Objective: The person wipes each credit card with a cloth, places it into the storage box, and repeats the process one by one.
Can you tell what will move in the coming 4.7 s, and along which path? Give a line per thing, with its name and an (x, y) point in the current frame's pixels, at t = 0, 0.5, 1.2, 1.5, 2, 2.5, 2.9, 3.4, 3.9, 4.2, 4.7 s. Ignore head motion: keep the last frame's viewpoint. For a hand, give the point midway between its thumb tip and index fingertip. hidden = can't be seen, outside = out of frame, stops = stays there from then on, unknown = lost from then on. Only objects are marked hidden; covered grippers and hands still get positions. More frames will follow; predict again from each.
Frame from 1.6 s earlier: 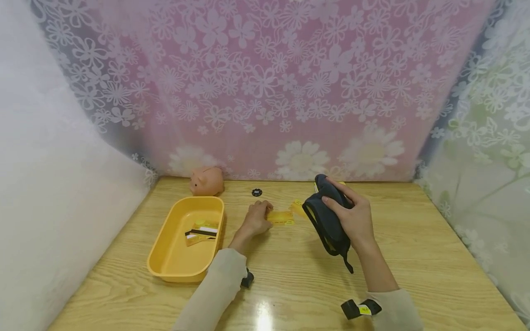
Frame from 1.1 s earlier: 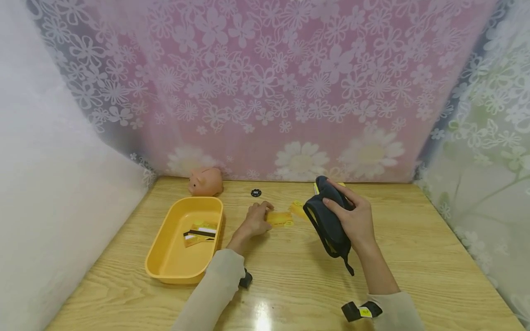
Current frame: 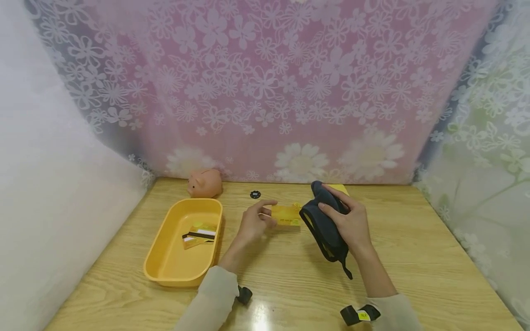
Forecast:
dark navy cleaning cloth mitt: (325, 223) (315, 226) (295, 238) (299, 236) (313, 228) (324, 224) (301, 235) (298, 238) (319, 228) (330, 224) (305, 232)
yellow credit card: (286, 215) (289, 202) (300, 197) (300, 196) (290, 197) (292, 194) (297, 192) (301, 196) (293, 196) (295, 196) (286, 198)
left hand: (282, 212) (287, 202) (288, 201) (290, 199) (286, 196) (283, 194) (288, 196) stops
right hand: (326, 194) (314, 199) (291, 211) (295, 208) (311, 199) (324, 192) (298, 206) (294, 209) (318, 196) (330, 191) (304, 203)

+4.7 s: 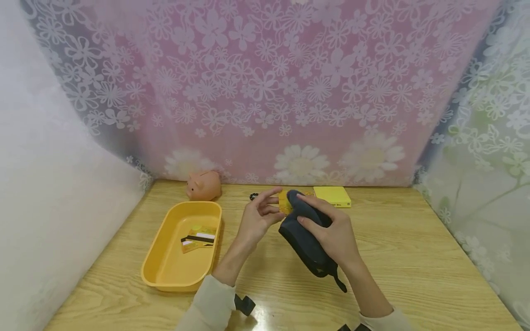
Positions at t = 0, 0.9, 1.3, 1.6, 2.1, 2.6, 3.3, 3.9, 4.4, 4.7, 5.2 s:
dark navy cleaning cloth mitt: (306, 235) (307, 236) (324, 229) (324, 229) (324, 228) (322, 229) (316, 231) (306, 236) (299, 242) (301, 240) (310, 237)
yellow credit card: (287, 200) (288, 200) (291, 198) (286, 196) (281, 198) (282, 201) (288, 192) (290, 195) (303, 199) (302, 198) (291, 200)
left hand: (289, 201) (289, 201) (282, 199) (278, 195) (275, 198) (275, 200) (281, 194) (287, 198) (290, 202) stops
right hand: (304, 207) (305, 206) (323, 197) (324, 196) (324, 196) (323, 197) (316, 200) (303, 207) (293, 213) (296, 211) (306, 206)

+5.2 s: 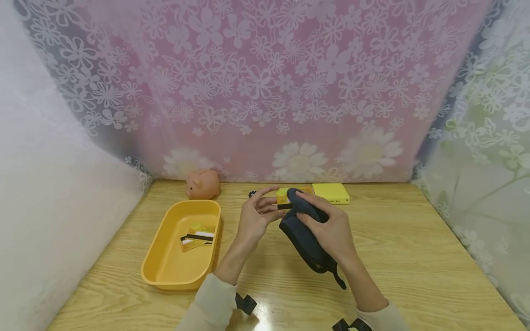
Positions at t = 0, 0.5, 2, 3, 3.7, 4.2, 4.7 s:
dark navy cleaning cloth mitt: (307, 234) (323, 226) (310, 231) (298, 236) (306, 240) (327, 240) (340, 233)
yellow credit card: (288, 198) (291, 196) (287, 198) (295, 196) (287, 204) (278, 205) (244, 206)
left hand: (287, 198) (283, 197) (285, 198) (287, 199) (287, 203) (271, 205) (239, 208)
right hand: (303, 203) (322, 195) (307, 201) (296, 208) (301, 213) (324, 210) (339, 202)

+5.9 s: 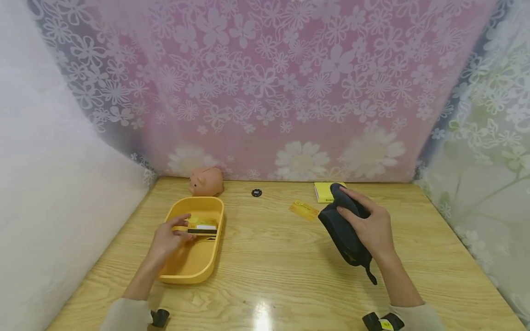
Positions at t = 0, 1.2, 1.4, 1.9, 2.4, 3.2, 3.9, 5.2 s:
left hand: (197, 225) (201, 227) (200, 227) (209, 216) (266, 200) (305, 204) (303, 210) (306, 206)

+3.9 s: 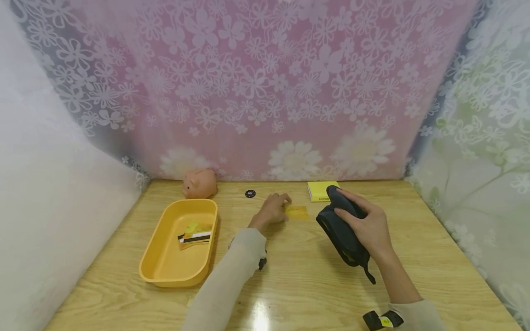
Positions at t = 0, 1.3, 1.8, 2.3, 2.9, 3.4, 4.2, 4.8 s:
dark navy cleaning cloth mitt: (342, 229) (338, 230) (320, 232) (314, 230) (294, 237) (296, 235) (321, 223) (298, 233)
yellow credit card: (296, 212) (300, 209) (294, 201) (289, 195) (298, 194) (295, 193) (287, 194) (290, 194)
left hand: (296, 209) (298, 205) (291, 199) (285, 196) (286, 198) (286, 198) (278, 195) (284, 198)
right hand: (342, 198) (336, 200) (318, 203) (311, 201) (289, 209) (292, 206) (319, 192) (296, 204)

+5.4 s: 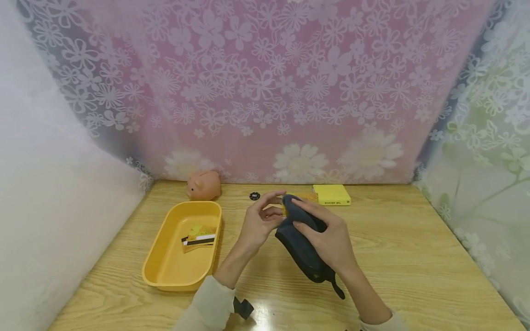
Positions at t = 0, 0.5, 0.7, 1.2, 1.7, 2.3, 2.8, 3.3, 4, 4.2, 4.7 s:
dark navy cleaning cloth mitt: (303, 241) (322, 231) (327, 229) (303, 240) (295, 245) (314, 234) (326, 228) stops
yellow credit card: (300, 200) (293, 200) (291, 197) (292, 197) (301, 200) (291, 200) (289, 202) (284, 201) stops
left hand: (291, 203) (285, 200) (283, 198) (285, 200) (286, 203) (285, 201) (280, 200) (278, 202) (277, 202) (277, 200) (277, 194)
right hand: (300, 212) (322, 200) (326, 197) (300, 211) (290, 218) (313, 204) (328, 196) (327, 196) unknown

